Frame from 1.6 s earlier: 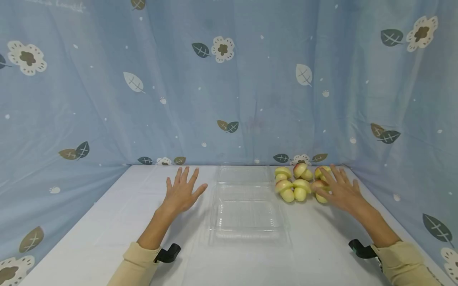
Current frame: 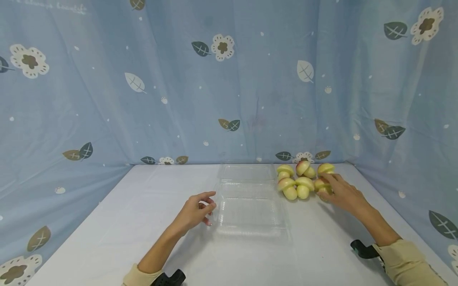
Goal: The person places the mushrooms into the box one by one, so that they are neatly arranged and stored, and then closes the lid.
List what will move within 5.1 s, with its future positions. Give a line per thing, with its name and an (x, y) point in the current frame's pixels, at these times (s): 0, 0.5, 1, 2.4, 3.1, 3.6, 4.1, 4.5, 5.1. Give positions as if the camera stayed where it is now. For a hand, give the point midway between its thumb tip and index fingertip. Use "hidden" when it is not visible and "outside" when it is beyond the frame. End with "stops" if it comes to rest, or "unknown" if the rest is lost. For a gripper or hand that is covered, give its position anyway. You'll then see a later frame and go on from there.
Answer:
yellow toy mushroom with reddish cap: (323, 188) (323, 188) (323, 188) (324, 184) (317, 177) (306, 173) (289, 171) (278, 171) (265, 172)
right hand: (319, 185) (321, 188) (322, 189) (324, 184) (317, 178) (305, 175) (288, 172) (276, 172) (262, 174)

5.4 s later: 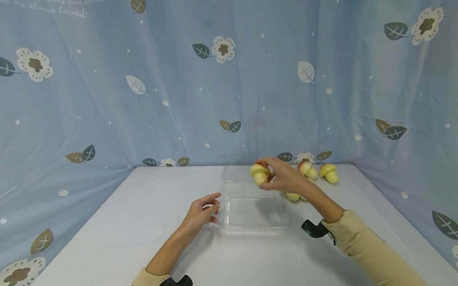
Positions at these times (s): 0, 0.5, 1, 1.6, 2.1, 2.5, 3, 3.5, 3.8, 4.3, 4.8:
yellow toy mushroom with reddish cap: (260, 174) (249, 177) (239, 185) (233, 193) (232, 197) stops
right hand: (257, 176) (245, 179) (235, 188) (229, 196) (228, 199) (230, 201) (231, 200) (234, 198) (238, 193) (256, 182) (273, 178)

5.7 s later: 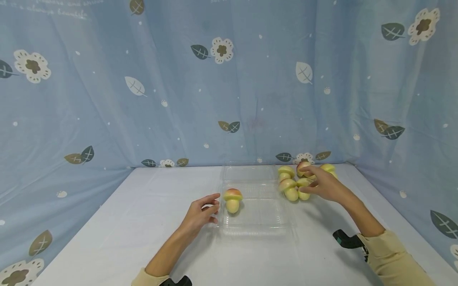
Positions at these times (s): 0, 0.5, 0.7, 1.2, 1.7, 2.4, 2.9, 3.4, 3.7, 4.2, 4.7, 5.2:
yellow toy mushroom: (304, 189) (304, 189) (304, 189) (305, 189) (306, 189) (306, 189) (307, 189) (308, 187) (307, 184) (303, 180) (295, 177) (283, 176)
right hand: (299, 181) (304, 183) (304, 184) (303, 187) (304, 189) (304, 189) (304, 189) (305, 187) (304, 185) (301, 180) (293, 177) (281, 177)

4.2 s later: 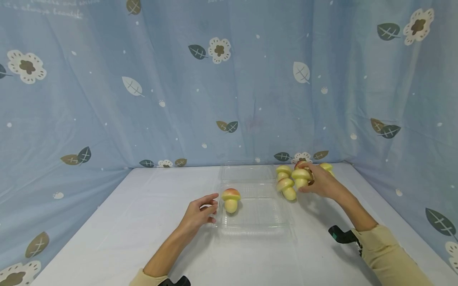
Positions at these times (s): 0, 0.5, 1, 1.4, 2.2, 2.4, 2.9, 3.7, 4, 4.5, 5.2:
yellow toy mushroom: (301, 179) (293, 176) (281, 175) (271, 178) (255, 186) (254, 188) (251, 193) (250, 198) stops
right hand: (299, 180) (291, 176) (279, 177) (268, 179) (252, 189) (250, 191) (247, 195) (247, 200) stops

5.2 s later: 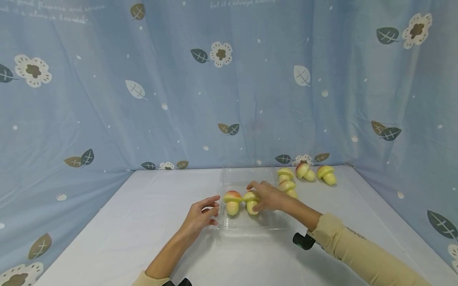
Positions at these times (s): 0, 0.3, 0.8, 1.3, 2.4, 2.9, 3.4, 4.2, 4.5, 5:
right hand: (249, 201) (251, 199) (261, 190) (274, 184) (288, 184) (288, 186) stops

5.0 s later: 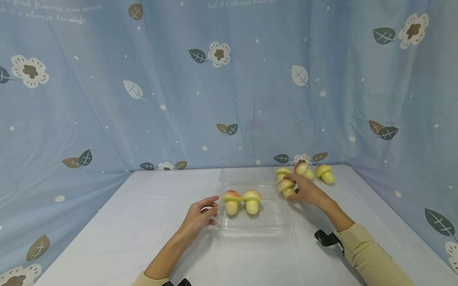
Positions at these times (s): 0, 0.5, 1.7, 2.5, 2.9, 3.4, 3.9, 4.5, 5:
yellow toy mushroom with pinkish cap: (287, 188) (289, 185) (291, 178) (285, 178) (279, 183) (273, 187) (270, 191) (269, 196) (269, 198)
right hand: (285, 189) (288, 185) (288, 179) (282, 180) (275, 184) (269, 189) (267, 193) (263, 196) (262, 199)

